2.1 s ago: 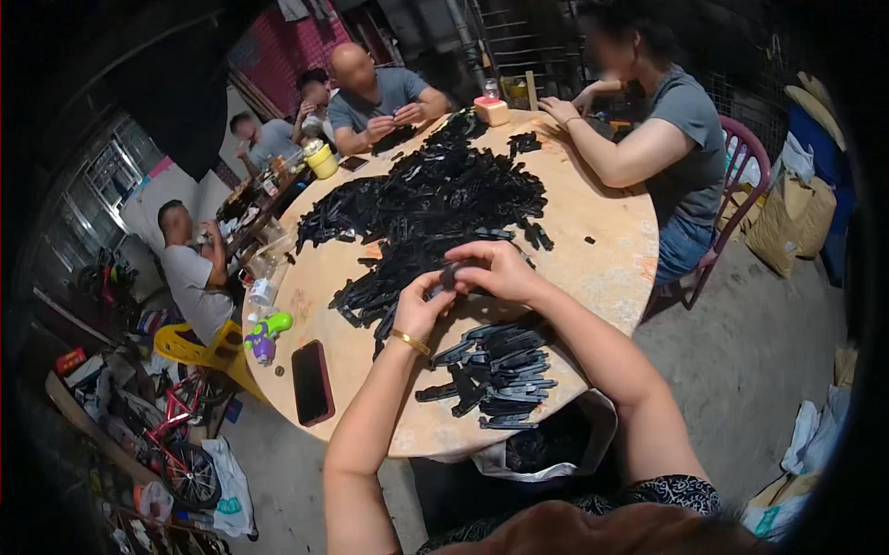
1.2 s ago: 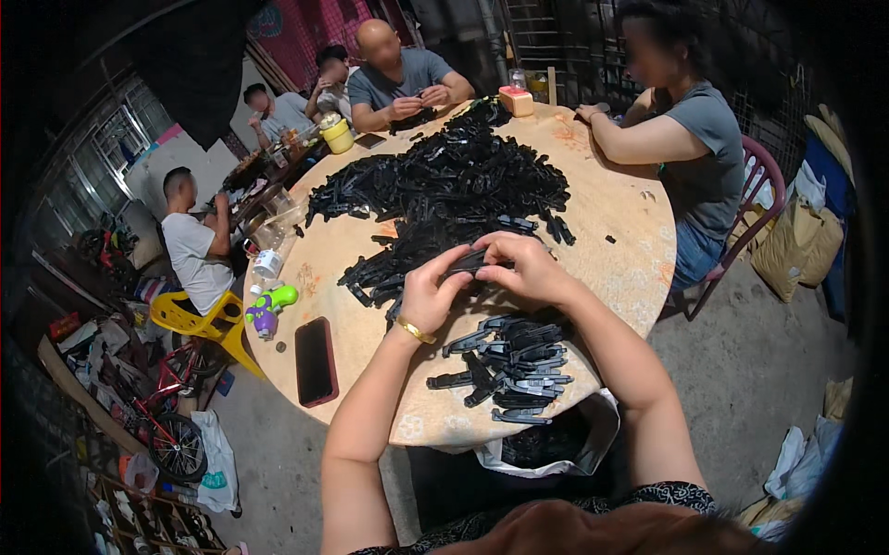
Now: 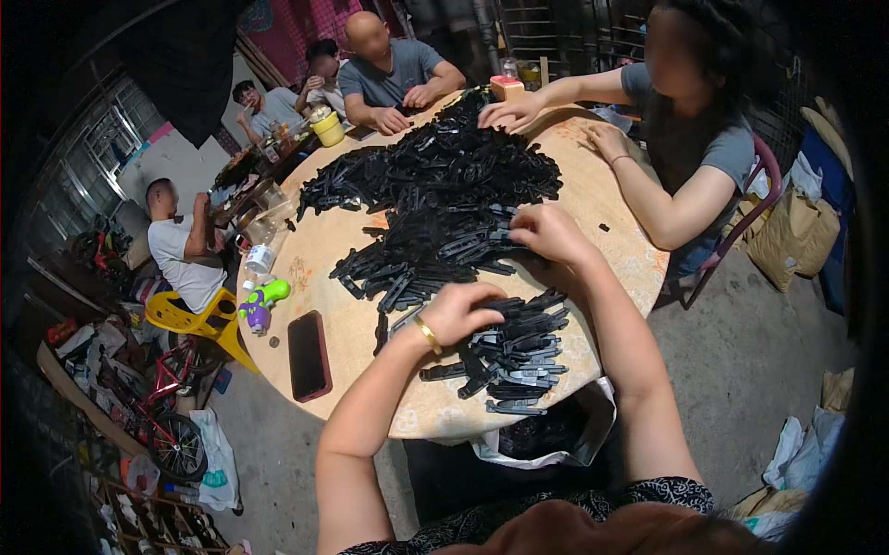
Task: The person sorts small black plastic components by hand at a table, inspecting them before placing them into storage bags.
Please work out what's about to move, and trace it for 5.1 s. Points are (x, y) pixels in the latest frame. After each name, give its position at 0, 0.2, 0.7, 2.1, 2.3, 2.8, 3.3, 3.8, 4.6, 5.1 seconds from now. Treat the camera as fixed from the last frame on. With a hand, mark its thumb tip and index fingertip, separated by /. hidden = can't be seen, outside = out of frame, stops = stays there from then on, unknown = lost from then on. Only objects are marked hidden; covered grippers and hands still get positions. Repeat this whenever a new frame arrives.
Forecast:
black plastic component: hidden hidden hidden hidden hidden hidden hidden hidden (448, 237) (463, 256)
left hand: (498, 315)/(501, 299) (507, 322)/(512, 311) (456, 261)/(457, 255) (455, 269)/(454, 244) (458, 272)/(455, 249) (461, 272)/(461, 250) (493, 310)/(501, 301) (459, 275)/(460, 239) (437, 244)/(443, 229) (446, 251)/(451, 247)
right hand: (511, 234)/(514, 224) (515, 248)/(519, 233) (471, 257)/(471, 247) (473, 276)/(470, 247) (474, 276)/(470, 250) (473, 273)/(472, 253) (536, 201)/(530, 187) (503, 209)/(506, 204) (486, 236)/(473, 213) (469, 255)/(462, 242)

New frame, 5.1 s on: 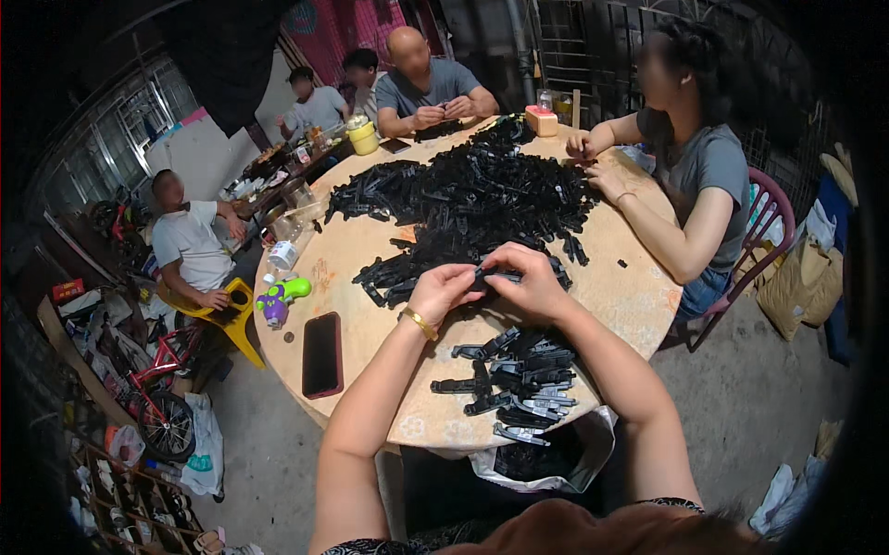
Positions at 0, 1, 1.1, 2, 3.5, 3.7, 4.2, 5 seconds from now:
black plastic component: hidden hidden hidden hidden (480, 270) (479, 267) (485, 279) (507, 330)
left hand: (470, 271)/(475, 268) (482, 289)/(479, 268) (480, 289)/(478, 270) (514, 336)/(525, 325) (470, 271)/(473, 260) (481, 280)/(476, 257) (480, 290)/(479, 267) (504, 339)/(511, 317)
right hand: (493, 278)/(487, 264) (496, 291)/(494, 268) (497, 291)/(494, 269) (569, 231)/(571, 221) (493, 264)/(491, 264) (490, 264)/(495, 264) (493, 294)/(493, 267) (572, 245)/(581, 232)

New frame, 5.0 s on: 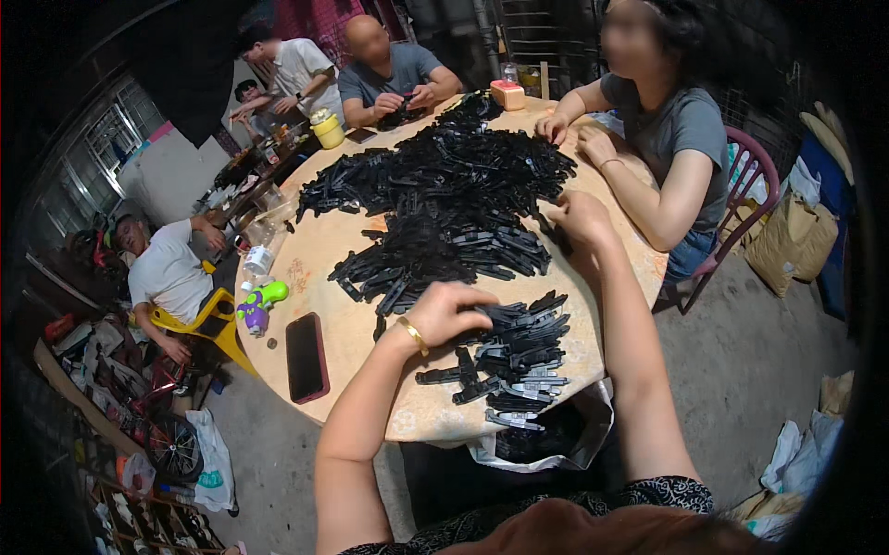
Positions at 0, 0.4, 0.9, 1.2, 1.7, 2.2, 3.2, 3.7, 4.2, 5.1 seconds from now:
left hand: (487, 321)/(492, 298) (477, 280)/(482, 273) (460, 261)/(462, 254) (460, 270)/(458, 255) (446, 261)/(438, 242) (446, 268)/(429, 233) (456, 265)/(457, 252) (453, 275)/(452, 253) (451, 277)/(451, 252) (459, 278)/(453, 258)
right hand: (549, 217)/(558, 203) (563, 218)/(566, 211) (525, 207)/(524, 192) (538, 215)/(538, 209) (481, 243)/(468, 216) (475, 278)/(460, 261) (469, 265)/(467, 249) (471, 283)/(465, 250) (471, 276)/(471, 256) (533, 335)/(516, 280)

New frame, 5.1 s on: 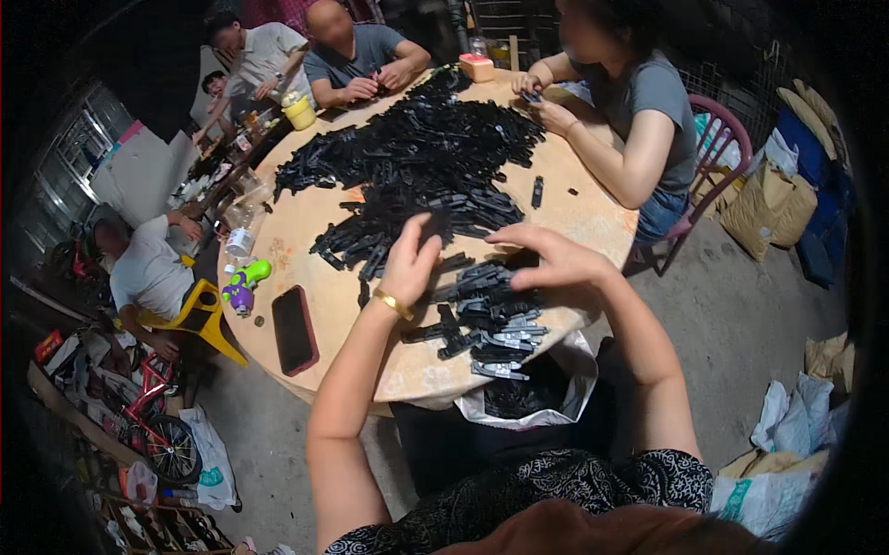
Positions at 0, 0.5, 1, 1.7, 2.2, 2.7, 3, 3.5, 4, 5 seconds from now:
bunch of black plastic components: (495, 334) (510, 341) (545, 370) hidden hidden hidden hidden hidden hidden hidden
bunch of black plastic components: (489, 284) (489, 281) (489, 281) (489, 281) (484, 294) (508, 333) (534, 363) hidden hidden hidden
left hand: (437, 241)/(430, 222) (519, 363)/(484, 306) (551, 401)/(545, 352) (538, 434)/(534, 426) (517, 440)/(535, 411) (506, 371)/(499, 296) (525, 388)/(534, 324) (520, 428)/(533, 406) (389, 284)/(355, 244) (354, 231)/(322, 230)
right hand: (512, 289)/(492, 239) (520, 372)/(511, 310) (554, 392)/(556, 355) (552, 384)/(551, 371) (491, 320)/(487, 283) (518, 352)/(514, 308) (540, 381)/(533, 336) (557, 416)/(549, 400) (455, 275)/(453, 257) (496, 191)/(495, 181)

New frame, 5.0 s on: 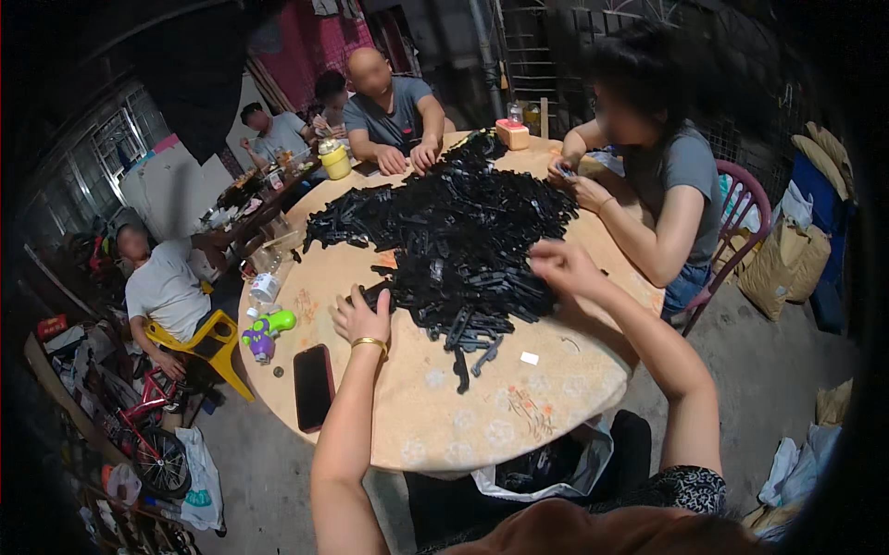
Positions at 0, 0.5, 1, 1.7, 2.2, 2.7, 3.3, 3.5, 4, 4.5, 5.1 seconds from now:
black plastic component: hidden hidden hidden hidden hidden (467, 289) (483, 308) (480, 313) (481, 316) (524, 387) (524, 387)
left hand: (386, 293)/(353, 287) (419, 299)/(391, 288) (452, 305)/(428, 277) (455, 279)/(421, 273) (442, 277)/(405, 267) (450, 286)/(455, 281) (471, 321)/(469, 301) (473, 323)/(472, 303) (480, 325)/(478, 305) (519, 376)/(515, 358) (484, 331)/(490, 322)
right hand: (532, 268)/(531, 256) (481, 208)/(497, 199) (470, 241)/(475, 231) (495, 267)/(488, 259) (513, 263)/(505, 241) (482, 302)/(479, 285) (487, 315)/(483, 289) (488, 326)/(484, 301) (492, 325)/(491, 304) (525, 336)/(541, 317) (513, 302)/(508, 287)

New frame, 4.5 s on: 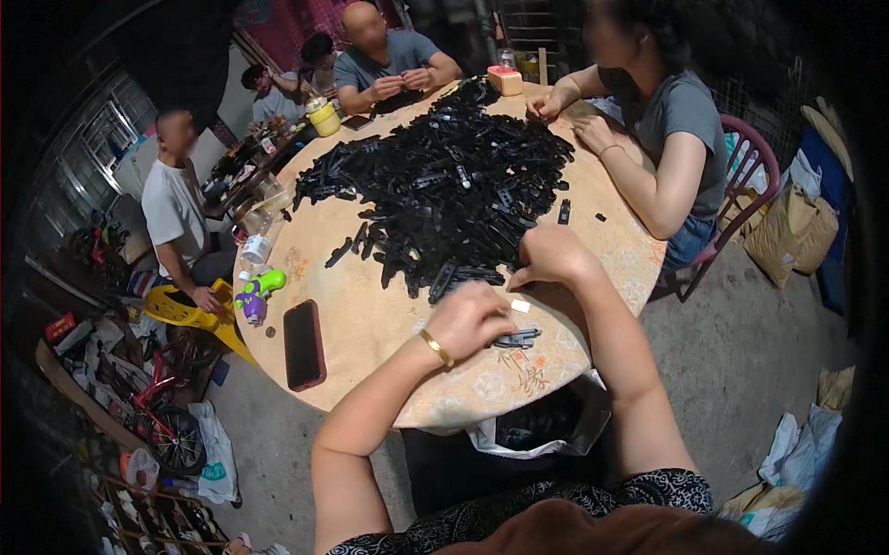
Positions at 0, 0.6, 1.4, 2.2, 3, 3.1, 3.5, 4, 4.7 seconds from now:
black plastic component: hidden hidden (450, 250) (459, 257) (513, 327) stops
black plastic component: hidden hidden hidden hidden hidden hidden (453, 277) (450, 272) (463, 261)
left hand: (507, 327)/(503, 308) (470, 280)/(477, 270) (450, 257)/(447, 237) (451, 267)/(449, 250) (477, 310)/(469, 296) (481, 313)/(478, 300) (463, 272)/(457, 267) (443, 254)/(456, 255) (457, 274)/(456, 253)
right hand: (514, 285)/(531, 264) (500, 248)/(493, 233) (467, 258)/(466, 242) (468, 269)/(466, 249) (483, 249)/(492, 235) (483, 246)/(492, 235) (489, 217)/(493, 202) (462, 274)/(452, 251) (472, 282)/(465, 256)

